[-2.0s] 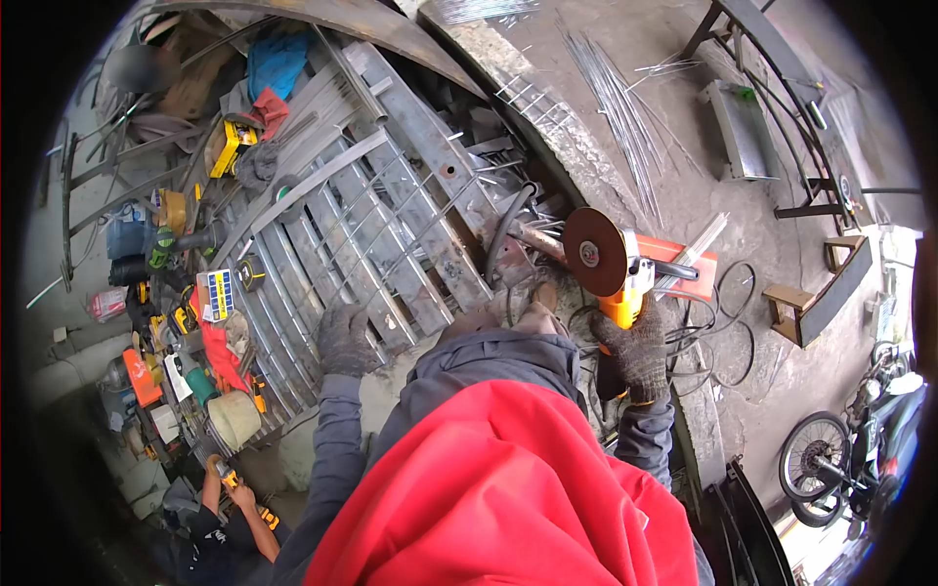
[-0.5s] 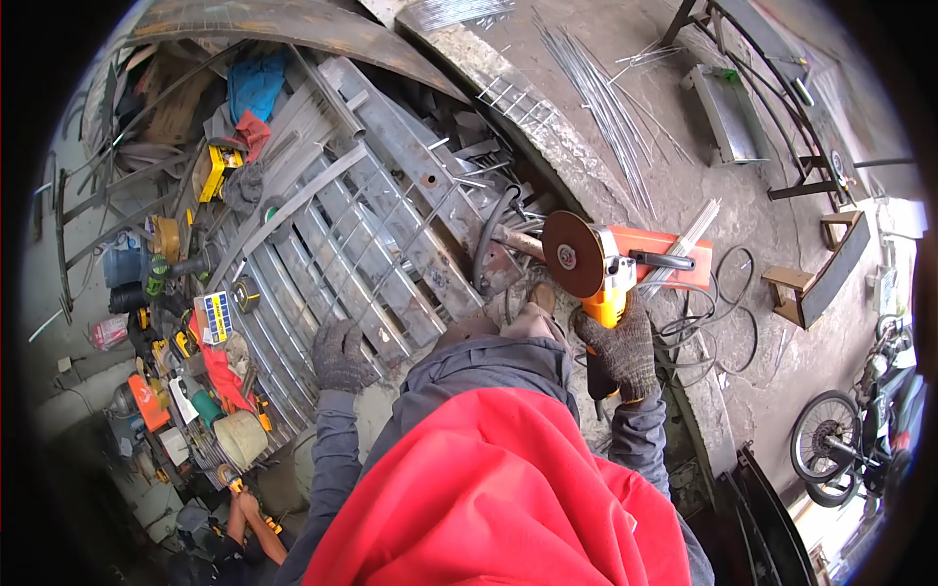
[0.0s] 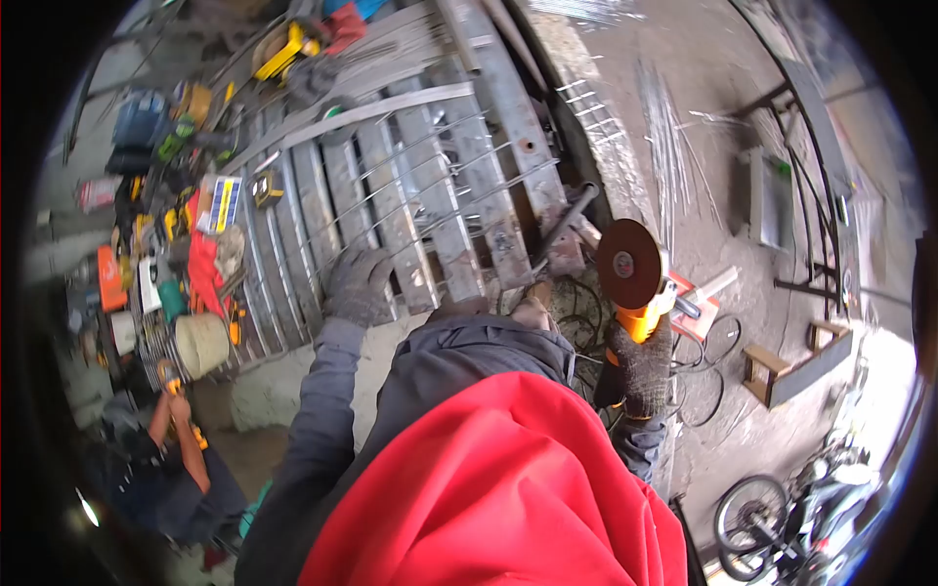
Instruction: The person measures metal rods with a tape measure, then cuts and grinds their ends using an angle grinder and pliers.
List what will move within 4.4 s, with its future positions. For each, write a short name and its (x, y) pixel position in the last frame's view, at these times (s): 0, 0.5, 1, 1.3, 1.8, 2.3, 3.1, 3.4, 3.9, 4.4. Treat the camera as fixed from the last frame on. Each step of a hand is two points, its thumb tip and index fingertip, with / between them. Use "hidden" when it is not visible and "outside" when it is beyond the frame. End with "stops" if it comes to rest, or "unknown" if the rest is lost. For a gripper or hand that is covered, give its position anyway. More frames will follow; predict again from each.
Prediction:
orange angle grinder: (639, 297) (525, 259) (462, 255) (457, 252) (455, 253) (466, 249) (458, 251) (489, 251) (568, 294) (625, 310)
long thin metal rod: (390, 255) (369, 272) (354, 288) (356, 287) (356, 287) (355, 286) (356, 287) (354, 286) (384, 258) (392, 257)
long thin metal rod: (390, 252) (378, 268) (364, 286) (366, 285) (366, 285) (366, 285) (367, 286) (365, 284) (388, 254) (393, 252)
right hand: (611, 330)/(637, 301) (511, 307)/(541, 262) (455, 299)/(481, 266) (448, 293)/(480, 261) (445, 291)/(474, 263) (457, 295)/(488, 262) (446, 292)/(479, 263) (470, 297)/(503, 250) (542, 335)/(584, 294) (596, 345)/(630, 315)

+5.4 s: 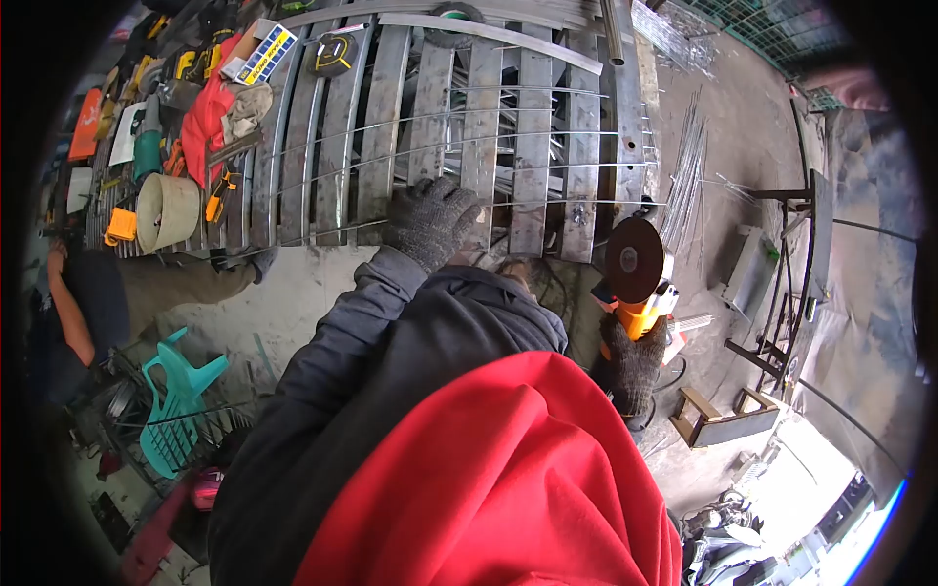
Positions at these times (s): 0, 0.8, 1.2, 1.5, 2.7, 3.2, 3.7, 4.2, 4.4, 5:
orange angle grinder: (639, 293) (601, 270) (575, 247) (571, 241) stops
long thin metal rod: (432, 212) (396, 204) (375, 198) (366, 196) (362, 196) stops
left hand: (474, 213)/(471, 201) (464, 211)/(459, 199) (457, 205)/(455, 191) (458, 208)/(459, 193) stops
right hand: (609, 320)/(641, 300) (571, 303)/(606, 274) (550, 281)/(584, 264) (544, 276)/(579, 259) (543, 272)/(578, 248) (548, 274)/(580, 254) (551, 278)/(584, 259) (543, 272)/(576, 254) (549, 274)/(580, 254) (544, 271)/(574, 248)

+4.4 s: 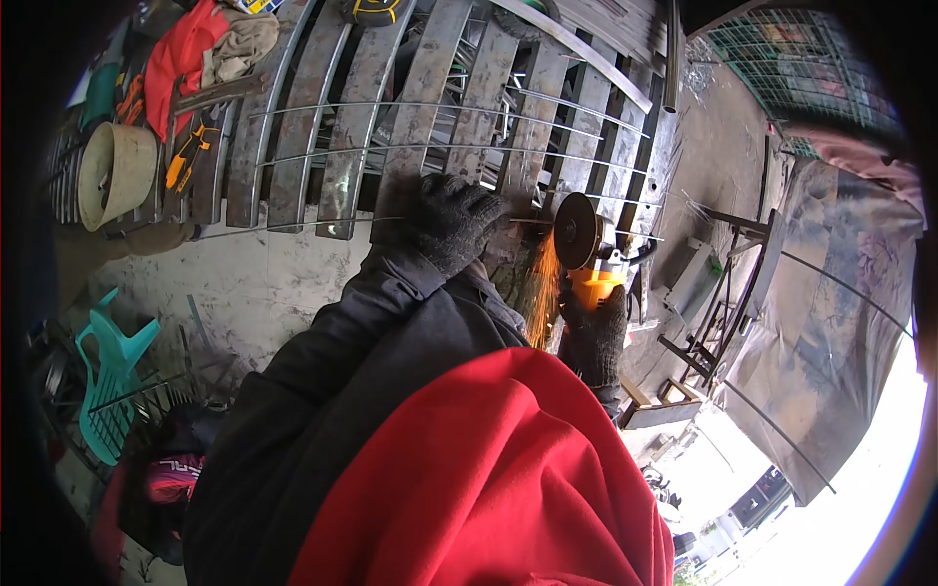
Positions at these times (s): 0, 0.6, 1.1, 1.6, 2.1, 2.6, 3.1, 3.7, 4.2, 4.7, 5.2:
orange angle grinder: (594, 268) (597, 272) (593, 269) (593, 268) (631, 312) hidden hidden hidden hidden hidden hidden
long thin metal rod: (435, 217) (438, 218) (439, 216) (408, 217) (462, 245) (472, 249) stops
short thin metal rod piece: hidden hidden hidden (625, 223) (625, 223) (634, 216) (619, 137) (590, 85) (592, 93) stops
left hand: (482, 224)/(497, 206) (486, 224)/(499, 205) (484, 224)/(498, 204) (485, 225)/(499, 205) (516, 226)/(517, 211) (635, 233)/(628, 211) (629, 163)/(628, 157) (604, 107)/(599, 97) (618, 176)/(614, 168) (586, 185)/(583, 179) (485, 213)/(484, 200)
right hand: (567, 298)/(593, 280) (569, 297)/(594, 278) (568, 297)/(595, 276) (568, 295)/(595, 278) (599, 332)/(622, 318) unknown

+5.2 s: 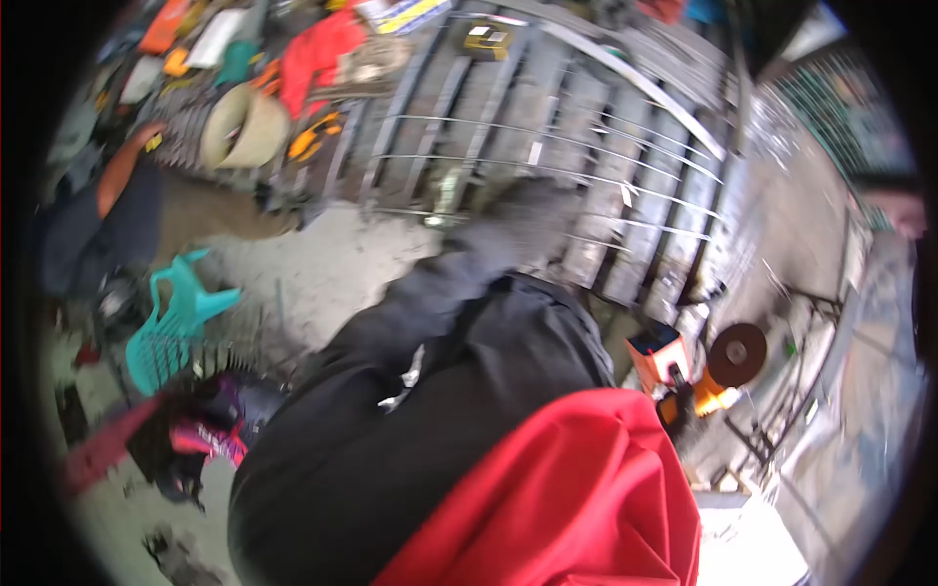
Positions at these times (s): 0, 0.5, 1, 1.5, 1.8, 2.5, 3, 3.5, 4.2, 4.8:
long thin metal rod: (444, 217) (478, 221) (506, 217) (548, 217) (536, 217) (517, 212) (526, 213) (528, 212) (523, 202) (521, 196)
left hand: (570, 224)/(570, 214) (487, 230)/(491, 215) (585, 235)/(586, 225) (630, 233)/(630, 222) (577, 214)/(578, 203) (530, 219)/(526, 209) (533, 218)/(526, 207) (533, 217)/(530, 206) (525, 216)/(520, 205) (525, 215)/(515, 201)

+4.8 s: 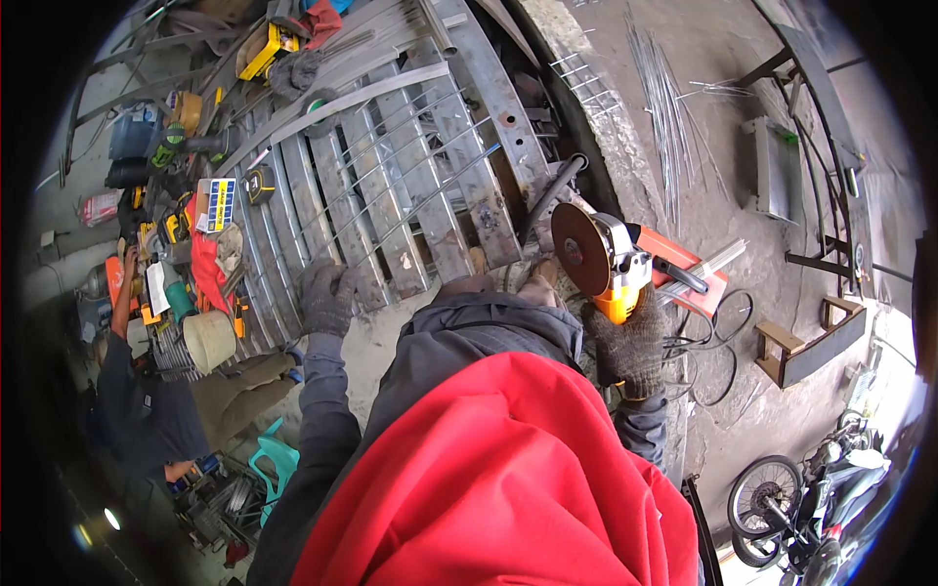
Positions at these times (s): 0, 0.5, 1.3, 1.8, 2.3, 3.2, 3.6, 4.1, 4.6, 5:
orange angle grinder: (610, 278) (601, 279) (600, 276) (599, 274) (583, 278) (591, 275) (590, 274) (591, 275) (580, 274) (516, 263)
long thin metal rod: (361, 256) (360, 257) (360, 260) (352, 271) (353, 268) (354, 264) (355, 264) (355, 265) (354, 262) (346, 272)
right hand: (588, 308)/(621, 269) (577, 310)/(612, 270) (575, 308)/(611, 270) (574, 314)/(611, 267) (560, 314)/(594, 275) (571, 311)/(602, 274) (570, 309)/(601, 272) (570, 309)/(603, 272) (556, 316)/(587, 280) (504, 312)/(532, 264)

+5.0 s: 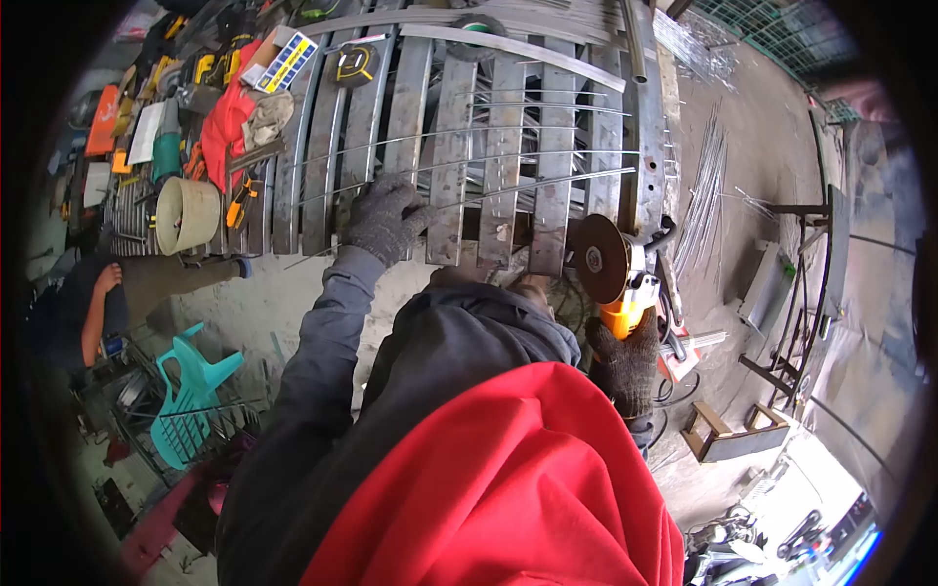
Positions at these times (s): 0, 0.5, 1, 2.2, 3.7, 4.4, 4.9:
orange angle grinder: (620, 289) (549, 234) (528, 222) (565, 240) (548, 252) stops
long thin metal rod: (425, 211) (415, 214) (403, 220) (410, 218) (424, 233) (416, 233) (414, 234)
left hand: (429, 214)/(416, 204) (429, 214)/(418, 203) (427, 212)/(415, 202) (447, 207)/(439, 188) (470, 228)/(472, 209) (464, 223)/(462, 209) (465, 224)/(461, 211)
right hand: (595, 326)/(629, 294) (529, 275)/(562, 257) (508, 258)/(543, 233) (536, 281)/(569, 256) (528, 291)/(564, 274) stops

